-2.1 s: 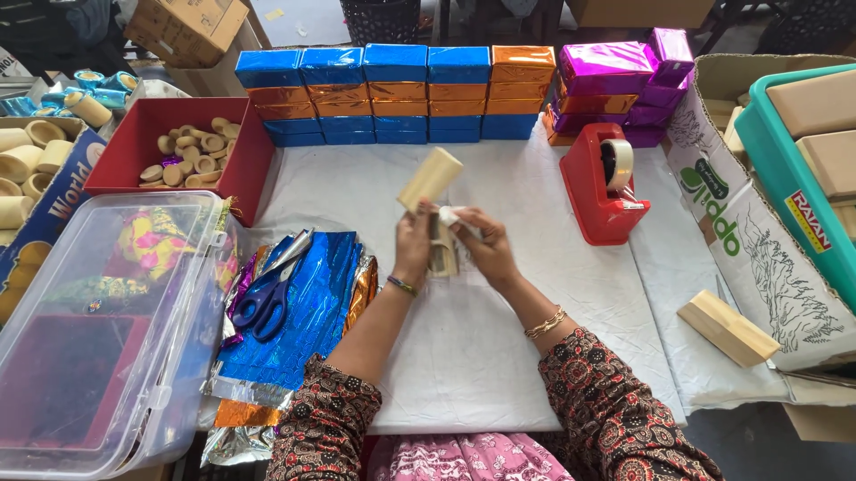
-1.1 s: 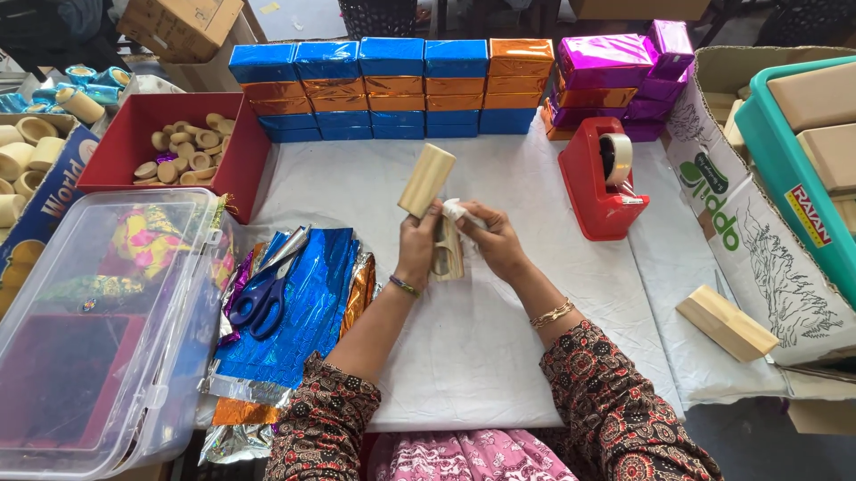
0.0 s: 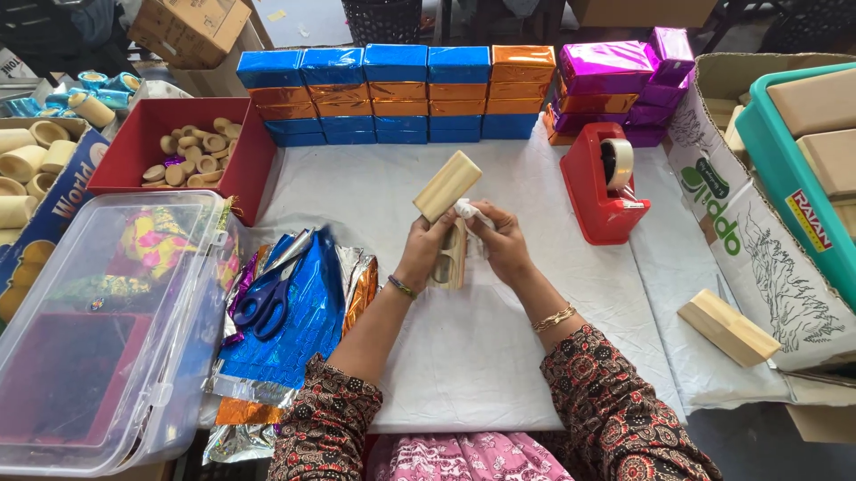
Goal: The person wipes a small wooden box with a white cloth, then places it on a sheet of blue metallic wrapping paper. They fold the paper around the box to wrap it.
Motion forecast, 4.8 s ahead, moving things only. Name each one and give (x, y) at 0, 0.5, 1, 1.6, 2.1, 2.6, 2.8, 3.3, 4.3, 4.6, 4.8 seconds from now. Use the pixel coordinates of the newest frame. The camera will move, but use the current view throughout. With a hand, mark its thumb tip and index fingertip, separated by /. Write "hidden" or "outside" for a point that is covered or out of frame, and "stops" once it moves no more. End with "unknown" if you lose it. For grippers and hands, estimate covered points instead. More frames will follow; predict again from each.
small wooden box: (451, 257) (447, 250) (418, 225) (399, 220) (436, 213) (449, 198) (458, 211) (461, 197) (455, 207) (470, 197) (466, 201)
flat wooden box lid: (447, 186) (432, 179) (381, 172) (346, 176) (381, 181) (380, 204) (401, 209) (398, 221) (400, 222) (408, 221) (421, 224)
white cloth: (465, 210) (459, 211) (438, 236) (426, 240) (472, 215) (494, 201) (482, 203) (458, 205) (469, 193) (459, 201) (484, 188)
left hand: (450, 211)/(459, 212) (439, 206)/(450, 207) (398, 190)/(409, 183) (367, 188)/(376, 180) (410, 193)/(414, 188) (422, 198)/(432, 196) (446, 208)/(440, 188) (440, 206)/(436, 211) (438, 205)/(446, 211) (445, 207)/(448, 217) (451, 212)/(452, 214)
right hand: (467, 219)/(460, 211) (458, 229)/(450, 219) (437, 251)/(427, 243) (422, 262)/(410, 247) (467, 210)/(456, 213) (490, 198)/(479, 188) (491, 203)/(479, 182) (450, 227)/(450, 220) (467, 211)/(462, 198) (462, 218)/(459, 200) (483, 197)/(484, 184)

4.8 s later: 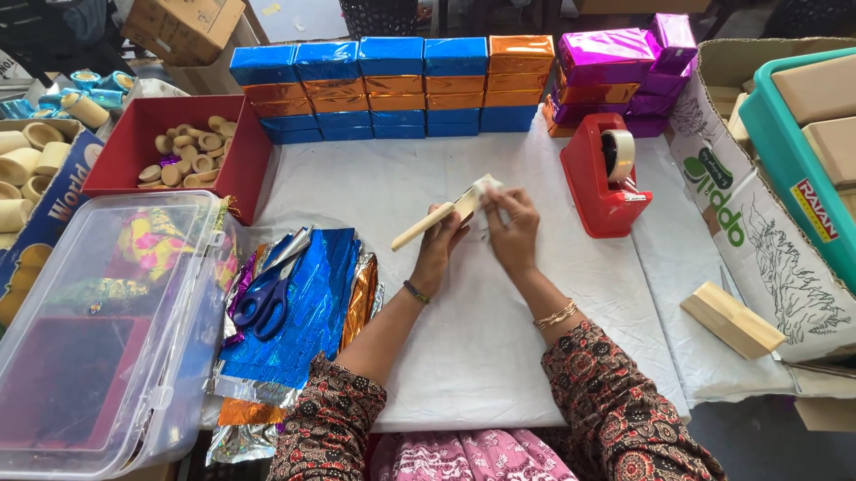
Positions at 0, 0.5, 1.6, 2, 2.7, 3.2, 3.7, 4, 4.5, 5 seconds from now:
flat wooden box lid: (423, 226) (409, 227) (410, 224) (412, 225) (409, 222) (408, 222) (403, 219) (415, 210) (414, 219) (415, 227)
white cloth: (487, 188) (460, 203) (463, 203) (461, 205) (483, 190) (468, 197) (487, 204) (490, 204) (459, 216) (472, 202)
left hand: (453, 213)/(454, 215) (443, 212)/(453, 214) (446, 210)/(456, 215) (447, 213)/(459, 216) (446, 209)/(462, 214) (443, 208)/(460, 212) (446, 206)/(444, 208) (467, 219)/(450, 189) (463, 241)/(464, 201) (466, 238)/(464, 198)
right hand: (485, 198)/(486, 184) (468, 217)/(459, 206) (467, 219)/(466, 208) (462, 229)/(459, 217) (484, 202)/(481, 193) (474, 215)/(470, 204) (483, 203)/(479, 193) (492, 197)/(486, 190) (457, 230)/(453, 219) (461, 224)/(458, 213)

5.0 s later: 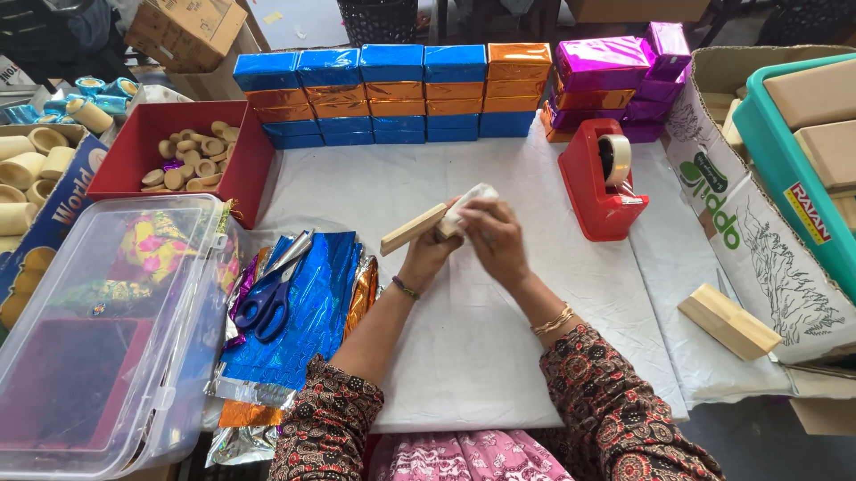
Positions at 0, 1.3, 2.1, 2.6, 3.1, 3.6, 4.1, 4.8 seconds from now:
small wooden box: (461, 216) (452, 201) (458, 213) (454, 212) (454, 216) (455, 214) (456, 226) (454, 233)
flat wooden box lid: (413, 228) (382, 235) (397, 235) (391, 233) (393, 234) stops
white cloth: (469, 203) (444, 205) (482, 210) (482, 191) (470, 192) (465, 206) (456, 216) (451, 220)
left hand: (464, 240)/(462, 200) (417, 210)/(451, 193) (431, 209)/(455, 190) stops
right hand: (459, 226)/(456, 215) (434, 249)/(425, 211) (480, 212)/(485, 205) (480, 205)/(484, 179) (478, 205)/(475, 181) (474, 213)/(470, 197) (462, 232)/(445, 218) (465, 228)/(453, 215)

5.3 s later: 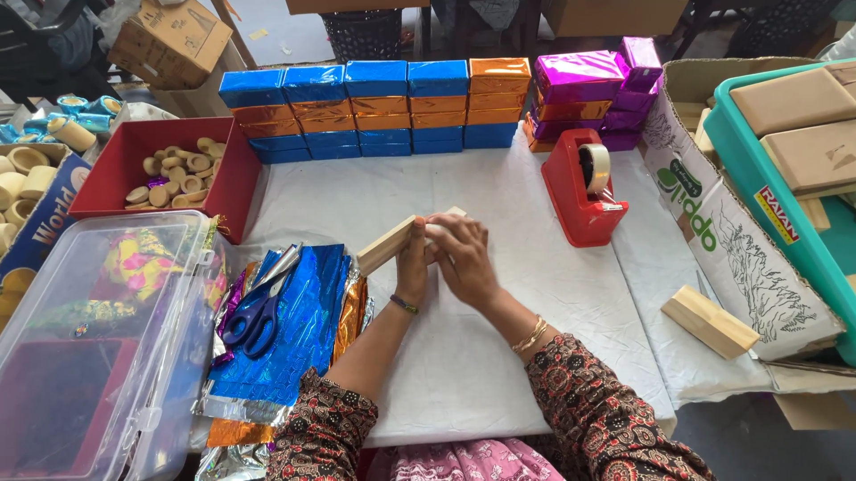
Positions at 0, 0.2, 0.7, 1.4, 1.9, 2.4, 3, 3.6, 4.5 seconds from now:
white cloth: (436, 230) (462, 213) (440, 226) (462, 212) (449, 221) (436, 232) (442, 224) (447, 223) (432, 228)
right hand: (433, 248)/(425, 228) (459, 226)/(452, 211) (445, 242)/(437, 221) (457, 223)/(450, 208) (453, 235)/(445, 216) (441, 242)/(433, 225) (436, 246)/(428, 229) (445, 234)/(440, 219) (430, 246)/(418, 229)

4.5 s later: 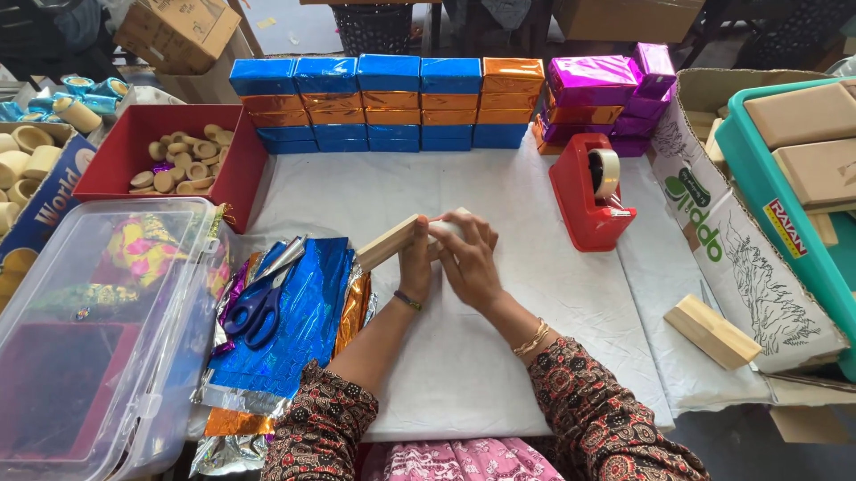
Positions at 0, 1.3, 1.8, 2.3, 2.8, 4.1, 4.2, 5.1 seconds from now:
small wooden box: (443, 237) (443, 239) (447, 235) (445, 234) (444, 226) (461, 226) (468, 231) (454, 222)
flat wooden box lid: (388, 243) (391, 249) (391, 245) (392, 245) (384, 230) (403, 237) (413, 238) (389, 232)
white cloth: (443, 227) (454, 222) (466, 214) (468, 216) (469, 216) (453, 220) (480, 202) (480, 217)
left hand: (418, 222)/(440, 224) (417, 226)/(441, 212) (417, 224)/(447, 220) (419, 222)/(443, 209) (409, 213)/(433, 210) (433, 225)/(450, 211) (445, 226)/(462, 213) (421, 219)/(432, 219)
right hand: (440, 246)/(428, 228) (450, 243)/(439, 223) (463, 230)/(455, 214) (467, 221)/(462, 206) (464, 232)/(458, 207) (464, 240)/(456, 216) (485, 218)/(479, 197) (484, 212)/(478, 198)

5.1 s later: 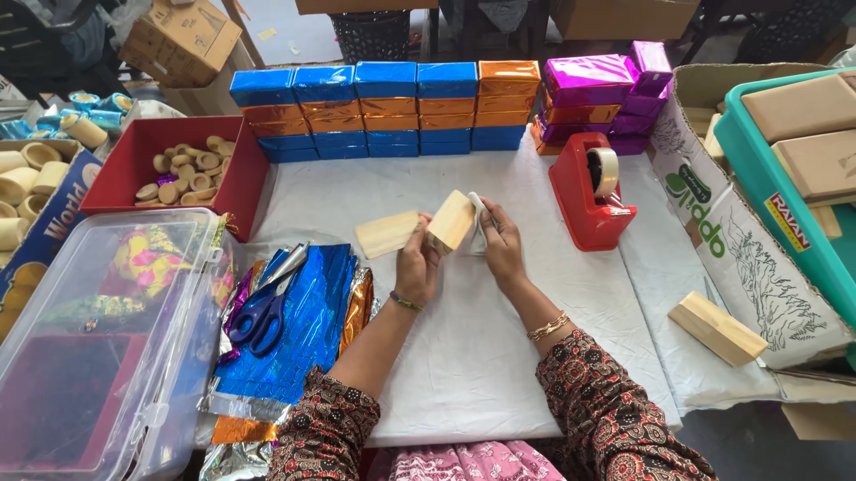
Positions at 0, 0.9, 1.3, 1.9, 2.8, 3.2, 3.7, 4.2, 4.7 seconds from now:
small wooden box: (452, 222) (478, 214) (461, 224) (462, 218) (462, 220) (458, 222) (458, 229) (467, 229) (467, 223)
flat wooden box lid: (388, 234) (420, 225) hidden hidden hidden hidden hidden hidden hidden
white cloth: (477, 216) (507, 210) (485, 218) (449, 226) (441, 241) (450, 227) (473, 210) (489, 209) (461, 225)
left hand: (419, 220)/(430, 220) (442, 224)/(378, 198) (454, 244)/(443, 214) (457, 236)/(445, 211) (446, 241)/(447, 207) (451, 241)/(446, 207) (458, 244)/(452, 208) (462, 249)/(459, 211) (462, 239)/(454, 209)
right hand: (481, 211)/(475, 197) (508, 202)/(505, 192) (493, 204)/(486, 193) (464, 227)/(461, 209) (450, 245)/(442, 227) (460, 239)/(451, 220) (479, 225)/(470, 207) (496, 211)/(488, 194) (478, 225)/(473, 209)

